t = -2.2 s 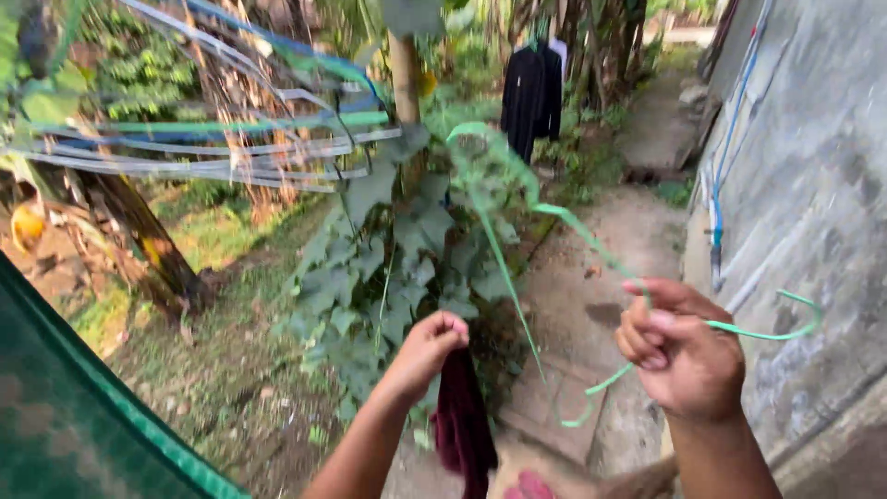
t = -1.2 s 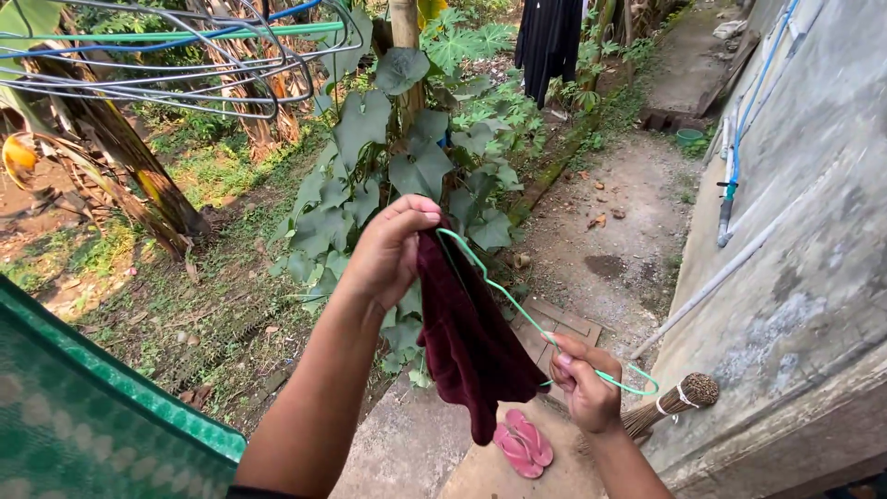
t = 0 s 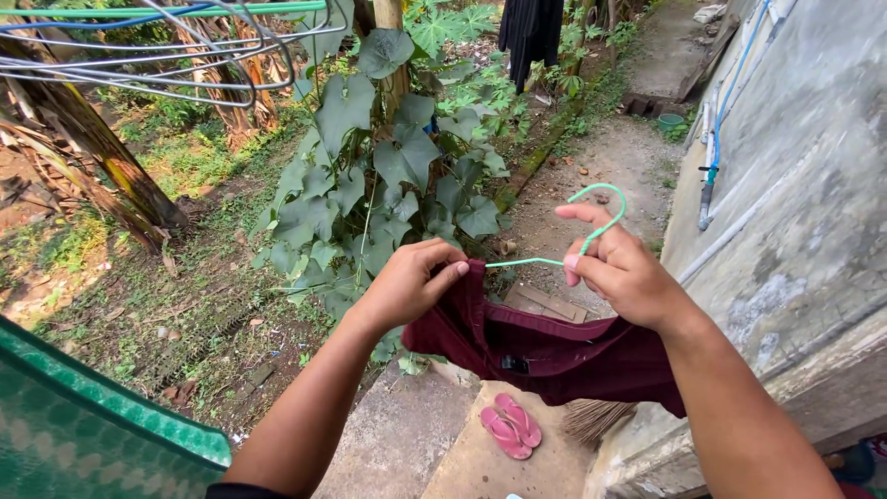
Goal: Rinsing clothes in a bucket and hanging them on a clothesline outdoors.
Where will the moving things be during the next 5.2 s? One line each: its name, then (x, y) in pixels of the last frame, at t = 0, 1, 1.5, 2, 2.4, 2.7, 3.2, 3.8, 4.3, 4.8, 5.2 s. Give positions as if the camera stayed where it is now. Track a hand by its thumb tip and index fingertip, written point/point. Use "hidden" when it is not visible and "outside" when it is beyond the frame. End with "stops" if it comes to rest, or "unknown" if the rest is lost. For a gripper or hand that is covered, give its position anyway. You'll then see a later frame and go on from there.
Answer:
light green wire hanger: (554, 266) (509, 229) (510, 237) (527, 270) (541, 285) (551, 284) (570, 291) (571, 263) (546, 191) (543, 158) (569, 136)
maroon shirt: (541, 358) (496, 317) (517, 344) (526, 358) (539, 372) (551, 366) (572, 371) (570, 333) (536, 241) (529, 204) (556, 176)
left hand: (463, 268)/(460, 262) (412, 241)/(403, 235) (409, 258)/(404, 260) (401, 280)/(416, 289) (415, 288)/(431, 297) (426, 289)/(441, 293) (445, 299)/(459, 304) (459, 264)/(472, 271) (455, 184)/(466, 193) (463, 146)/(473, 157) (495, 129)/(501, 137)
right hand: (574, 261)/(561, 214) (641, 270)/(631, 246) (644, 275)/(626, 268) (655, 311)/(638, 307) (671, 324)/(653, 324) (681, 324)/(664, 323) (696, 326)/(679, 326) (684, 300)/(671, 300) (638, 229)/(627, 229) (624, 196)/(615, 195) (642, 168)/(634, 168)

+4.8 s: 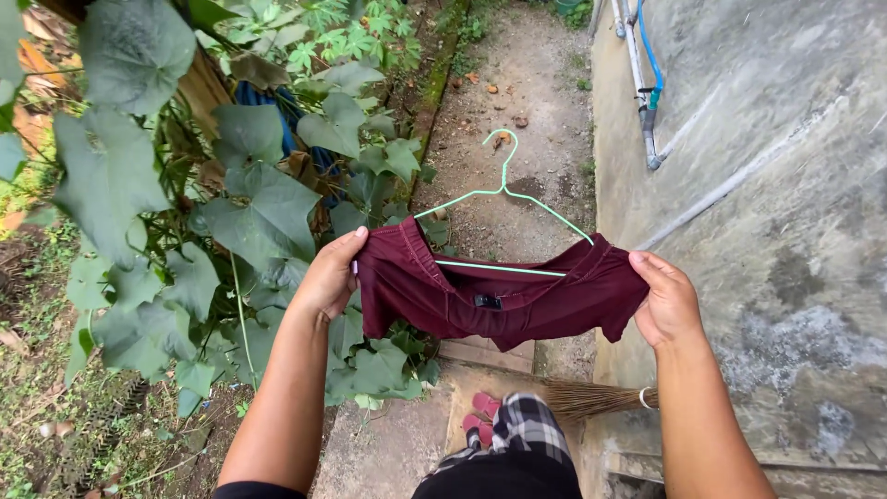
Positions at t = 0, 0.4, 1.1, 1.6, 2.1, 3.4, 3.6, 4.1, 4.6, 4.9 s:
light green wire hanger: (503, 218) (522, 144) outside outside outside outside outside outside outside outside
maroon shirt: (502, 305) (520, 218) (577, 61) (548, 22) (522, 4) outside outside outside outside outside
left hand: (364, 228)/(387, 238) (403, 153)/(416, 163) (467, 14)/(481, 26) outside outside outside outside outside outside outside
right hand: (638, 255)/(624, 254) (637, 179)/(625, 178) (681, 21)/(667, 25) outside outside outside outside outside outside outside

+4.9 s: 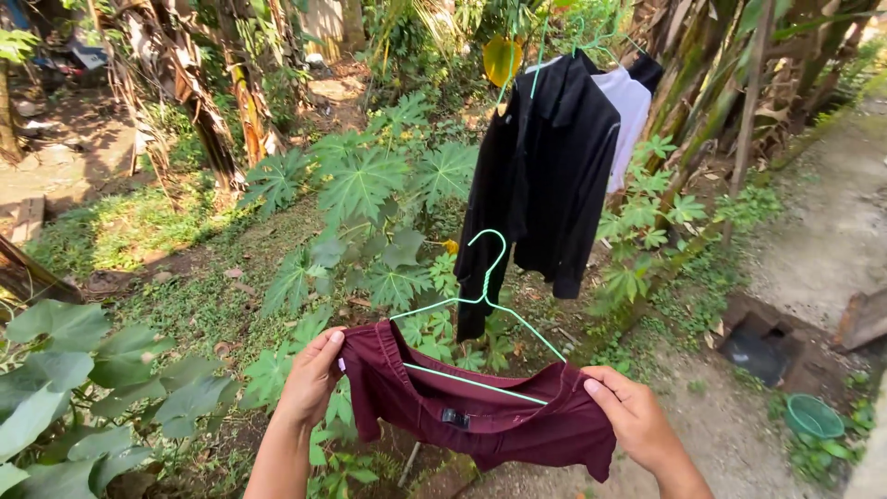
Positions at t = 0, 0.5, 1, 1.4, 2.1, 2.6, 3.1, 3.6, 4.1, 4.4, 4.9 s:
light green wire hanger: (481, 326) (464, 255) (460, 206) (449, 194) (447, 180) (433, 106) (423, 93) (417, 101) (418, 112) stops
maroon shirt: (474, 421) (449, 330) (440, 278) (443, 258) (440, 244) (435, 186) (424, 169) (416, 177) (420, 180) (422, 181) (425, 175)
left hand: (337, 336)/(351, 333) (340, 245)/(353, 247) (385, 99)/(379, 84) outside outside (412, 4)/outside (411, 6)/outside (404, 0)/outside (406, 1)/outside outside outside
right hand: (590, 385)/(576, 379) (552, 304)/(550, 296) (527, 257)/(530, 250) (525, 242)/(527, 234) (517, 221)/(520, 216) (495, 150)/(498, 146) (477, 128)/(480, 126) (470, 136)/(472, 132) (473, 150)/(477, 140) (469, 162)/(471, 147) (476, 157)/(476, 143)

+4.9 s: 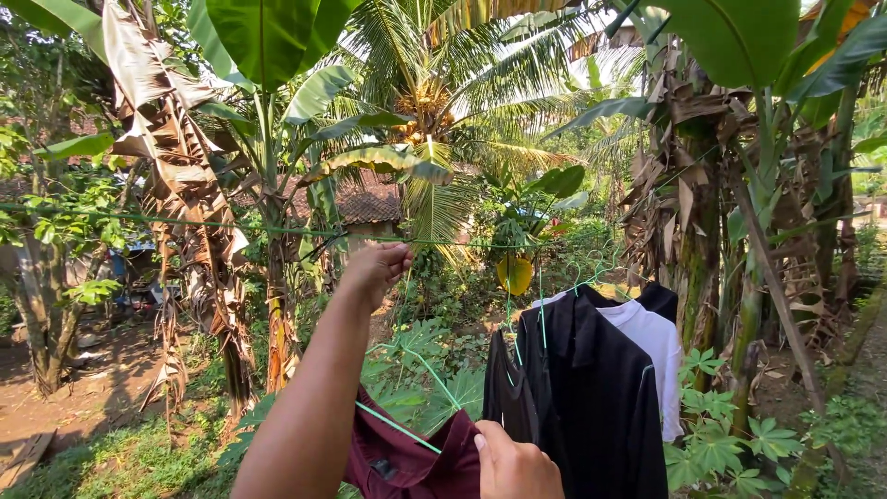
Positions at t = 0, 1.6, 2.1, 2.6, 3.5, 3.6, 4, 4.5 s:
light green wire hanger: (409, 371) (470, 361) (482, 364) (482, 364) hidden hidden hidden hidden
maroon shirt: (416, 464) (489, 447) (468, 465) (468, 465) hidden hidden hidden hidden
left hand: (403, 243)/(405, 243) (386, 407)/(389, 395) outside outside unknown
right hand: (480, 440)/(479, 417) (514, 475)/(522, 446) unknown

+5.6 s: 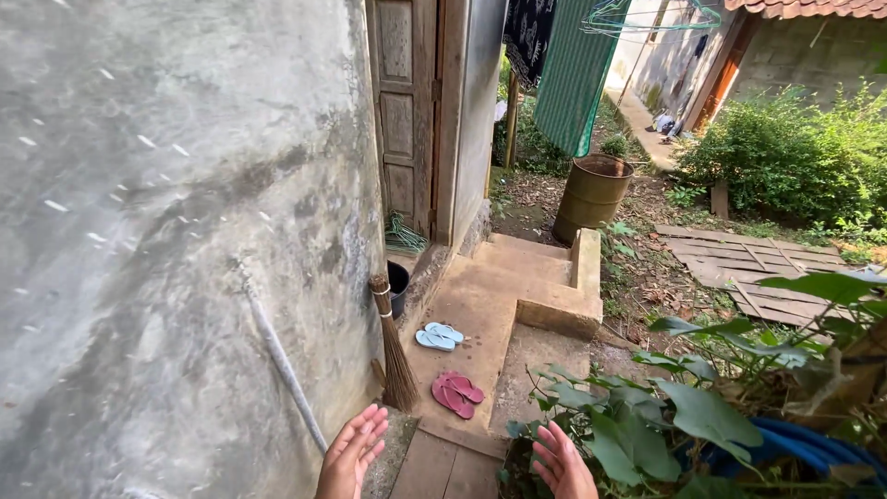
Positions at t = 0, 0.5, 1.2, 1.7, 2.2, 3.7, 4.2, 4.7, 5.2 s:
left hand: (364, 427)/(374, 407) (396, 315)/(405, 307) (395, 227)/(403, 227) (440, 199)/(444, 199) (457, 185)/(459, 186) (429, 168)/(423, 170) (419, 172)/(412, 176) (400, 171)/(392, 175) (408, 185)/(400, 191)
right hand: (566, 437)/(552, 426) (546, 352)/(536, 348) (512, 245)/(505, 246) (546, 211)/(537, 214) (547, 199)/(540, 204) (468, 142)/(459, 146) (440, 171)/(430, 175) (412, 176)/(403, 180) (401, 166)/(391, 173)

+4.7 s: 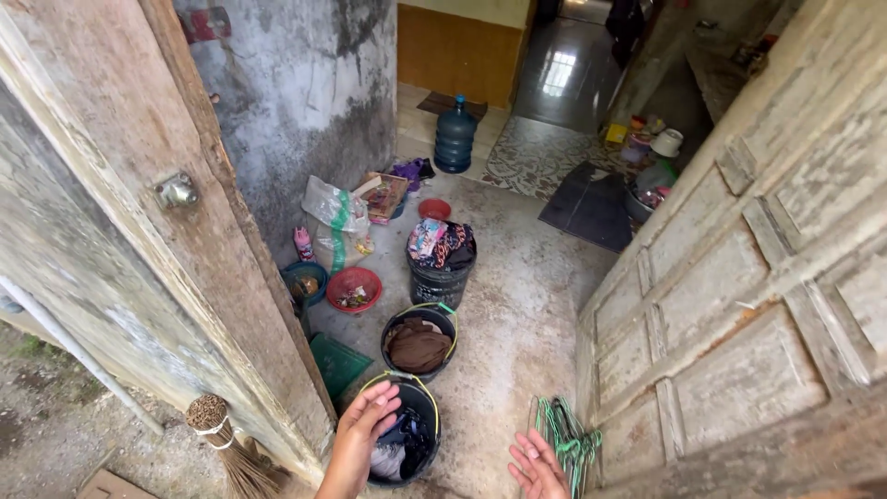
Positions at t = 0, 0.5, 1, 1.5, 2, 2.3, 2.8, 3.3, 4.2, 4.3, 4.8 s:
wet black garment: (416, 446) (416, 446) (416, 446) (416, 446) (416, 446) (421, 440) (413, 439) (404, 447) (413, 438) (411, 438) (405, 428)
left hand: (378, 400)/(387, 385) (363, 430)/(364, 414) (379, 456)/(378, 442) (390, 436)/(390, 430) (384, 432)/(387, 428) (381, 438)/(384, 434) (388, 442)/(392, 441) (402, 440)/(408, 447) (400, 417)/(399, 420) stops
right hand: (535, 450)/(533, 429) (519, 413)/(509, 392) (504, 420)/(491, 408) (456, 430)/(450, 425) (413, 453)/(410, 450) (406, 463)/(400, 452) (406, 445)/(409, 443) (419, 441)/(419, 438) (417, 426)/(412, 430) (414, 425)/(407, 428) (415, 403)/(410, 414)

